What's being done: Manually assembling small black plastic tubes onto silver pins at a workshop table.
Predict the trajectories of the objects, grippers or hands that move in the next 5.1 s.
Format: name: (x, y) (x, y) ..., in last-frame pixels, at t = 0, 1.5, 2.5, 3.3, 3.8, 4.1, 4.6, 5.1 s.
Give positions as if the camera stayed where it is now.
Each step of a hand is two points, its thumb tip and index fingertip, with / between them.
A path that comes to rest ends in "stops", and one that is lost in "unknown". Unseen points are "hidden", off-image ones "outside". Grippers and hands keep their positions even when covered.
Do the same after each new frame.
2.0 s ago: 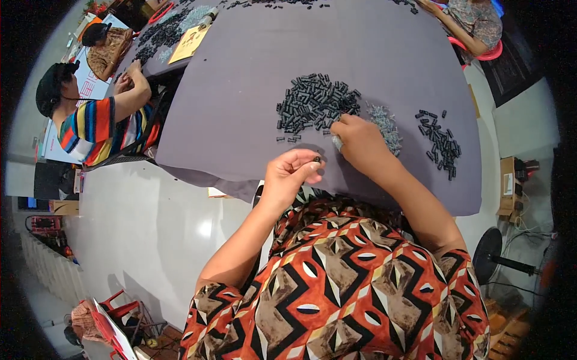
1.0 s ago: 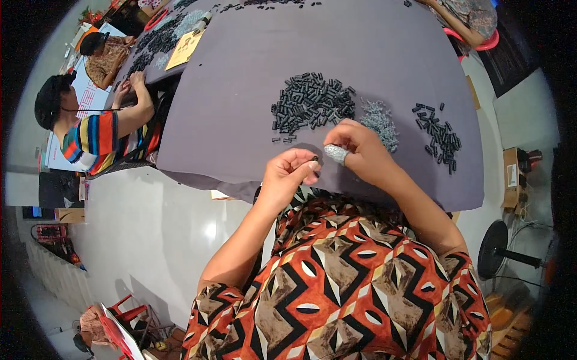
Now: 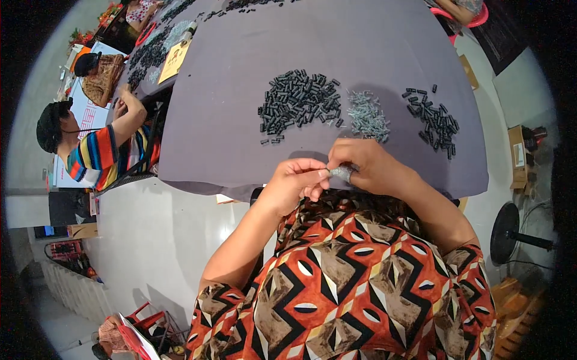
small black plastic tube: (326, 167) (332, 156) (335, 155) hidden hidden hidden hidden hidden
small black plastic tube: hidden hidden hidden hidden (337, 121) (328, 123) (312, 138) (319, 142)
left hand: (322, 172)/(326, 171) (327, 161)/(330, 157) (322, 156)/(327, 156) (300, 138)/(299, 128) (334, 125)/(333, 118) (324, 128)/(322, 122) (307, 140)/(311, 135) (314, 145)/(318, 141)
right hand: (352, 172)/(334, 165) (332, 175)/(341, 155) (348, 157)/(353, 146) (369, 128)/(366, 119) (350, 128)/(349, 123) (350, 131)/(350, 126) (340, 131)/(340, 126) (341, 138)/(333, 129)

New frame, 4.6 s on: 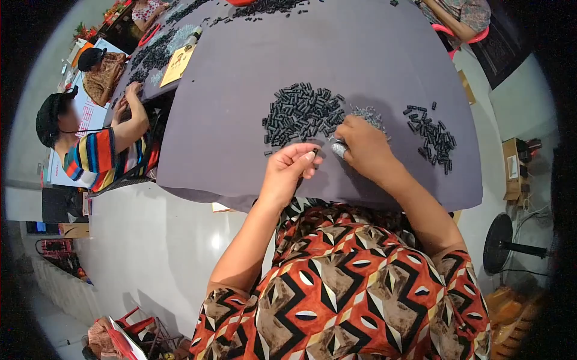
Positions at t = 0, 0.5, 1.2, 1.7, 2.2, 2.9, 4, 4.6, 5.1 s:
small black plastic tube: (316, 151) (323, 156) (325, 158) (281, 167) (267, 167) (312, 171) (330, 177) (333, 183) (332, 176)
small silver pin: hidden hidden hidden hidden hidden (312, 169) (331, 175) (335, 184) (333, 170)
left hand: (311, 153)/(315, 149) (317, 159)/(322, 155) (319, 160)/(326, 158) (278, 171)/(284, 168) (265, 171)/(270, 167) (309, 173)/(315, 171) (325, 178)/(331, 179) (328, 185)/(334, 188) (325, 174)/(333, 176)
right hand: (343, 145)/(343, 140) (344, 153)/(337, 143) (342, 161)/(330, 149) (321, 161)/(314, 151) (297, 153)/(293, 147) (320, 170)/(318, 166) (345, 180)/(338, 176) (347, 186)/(340, 182) (344, 173)/(334, 169)

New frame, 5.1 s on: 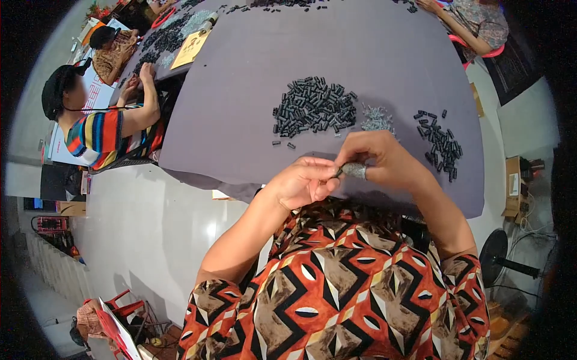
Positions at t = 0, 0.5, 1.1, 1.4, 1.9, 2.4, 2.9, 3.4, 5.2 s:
small black plastic tube: (339, 171) (335, 157) (335, 169) (339, 160) (340, 162) hidden hidden hidden hidden
small black plastic tube: (276, 142) (276, 142) (276, 142) (276, 142) (276, 142) (276, 142) hidden hidden (336, 164)
small silver pin: (340, 166) (339, 153) hidden hidden hidden hidden hidden hidden hidden
left hand: (331, 168)/(339, 171) (329, 161)/(334, 160) (335, 171)/(341, 173) (332, 162)/(338, 164) (335, 167)/(338, 162) (337, 180)/(343, 180) (281, 146)/(277, 139) (295, 146)/(293, 142) (334, 167)/(336, 158)
right hand: (352, 169)/(342, 164) (348, 148)/(343, 142) (347, 171)/(348, 167) (351, 167)/(348, 156) (346, 174)/(344, 156) (336, 192)/(346, 178) (408, 148)/(416, 141) (374, 151)/(377, 142) (351, 166)/(348, 159)

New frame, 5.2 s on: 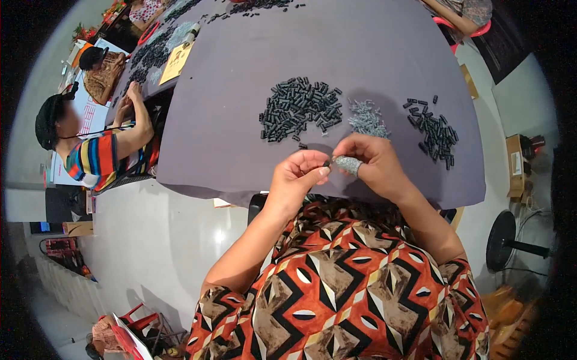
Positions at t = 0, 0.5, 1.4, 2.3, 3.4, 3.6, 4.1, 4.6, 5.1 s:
small black plastic tube: (326, 164) (330, 168) (331, 168) (317, 167) (302, 165) (320, 164) (336, 173) (333, 169) (338, 170)
small silver pin: (332, 159) (335, 166) (336, 164) hidden (313, 155) (324, 161) hidden hidden hidden
left hand: (324, 167)/(327, 158) (327, 172)/(329, 164) (325, 170)/(328, 163) (311, 168)/(321, 169) (299, 170)/(304, 164) (313, 169)/(318, 165) (332, 178)/(338, 181) (331, 174)/(334, 174) (333, 174)/(338, 174)
right hand: (341, 164)/(337, 157) (340, 171)/(342, 164) (340, 169)/(340, 162) (329, 171)/(323, 163) (325, 161)/(323, 155) (330, 168)/(329, 163) (345, 177)/(344, 167) (343, 162)/(337, 156) (346, 174)/(341, 170)

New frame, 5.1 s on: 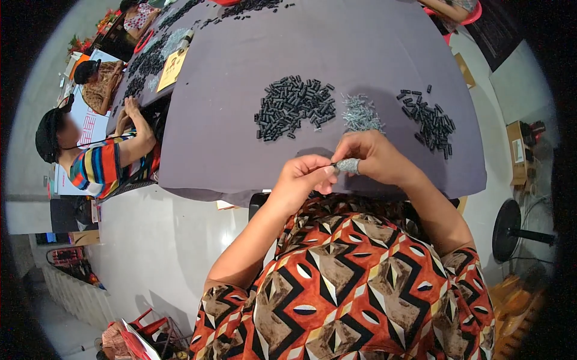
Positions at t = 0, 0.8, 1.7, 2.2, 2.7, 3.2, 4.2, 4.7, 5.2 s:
small black plastic tube: hidden hidden hidden hidden (309, 115) (307, 143) (309, 138) (314, 137) (315, 136)
left hand: (329, 169)/(335, 169) (329, 164)/(333, 162) (331, 163)/(333, 165) (320, 123)/(318, 119) (305, 117)/(300, 114) (305, 147)/(304, 143) (303, 140)/(307, 132) (313, 141)/(315, 136) (313, 139)/(315, 135)
right hand: (342, 168)/(337, 164) (342, 173)/(332, 145) (331, 172)/(337, 163) (397, 119)/(407, 111) (374, 133)/(376, 121) (324, 133)/(323, 129) (325, 139)/(319, 133) (325, 135)/(320, 131) (322, 136)/(318, 136)

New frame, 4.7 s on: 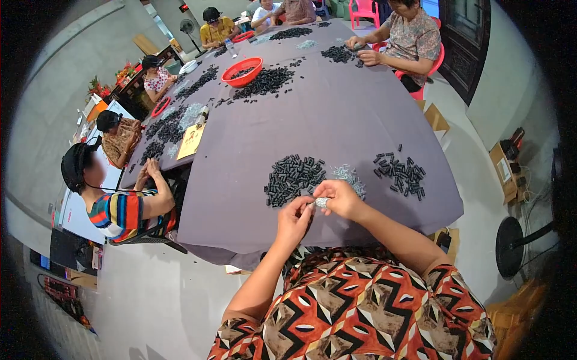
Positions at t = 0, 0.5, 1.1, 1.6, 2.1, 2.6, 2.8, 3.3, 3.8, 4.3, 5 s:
small black plastic tube: (311, 203) (311, 202) (308, 201) (310, 203) (311, 202) (307, 203) (304, 210) (312, 214) (316, 217) (321, 235) (285, 215)
left hand: (310, 206)/(312, 202) (310, 204)/(312, 201) (307, 204)/(308, 201) (311, 206)/(309, 207) (311, 205)/(310, 200) (306, 205)/(305, 203) (308, 210)/(306, 205) (314, 215)/(313, 209) (316, 221)/(317, 216) (319, 237)/(321, 230) (285, 218)/(286, 214)
right hand: (320, 201)/(316, 198) (317, 202)/(315, 202) (319, 203)/(312, 204) (316, 203)/(318, 201) (319, 203)/(318, 202) (326, 203)/(322, 199) (328, 203)/(323, 200) (321, 213)/(323, 210) (322, 217)/(325, 214) (327, 234)/(328, 230) (302, 203)/(300, 200)

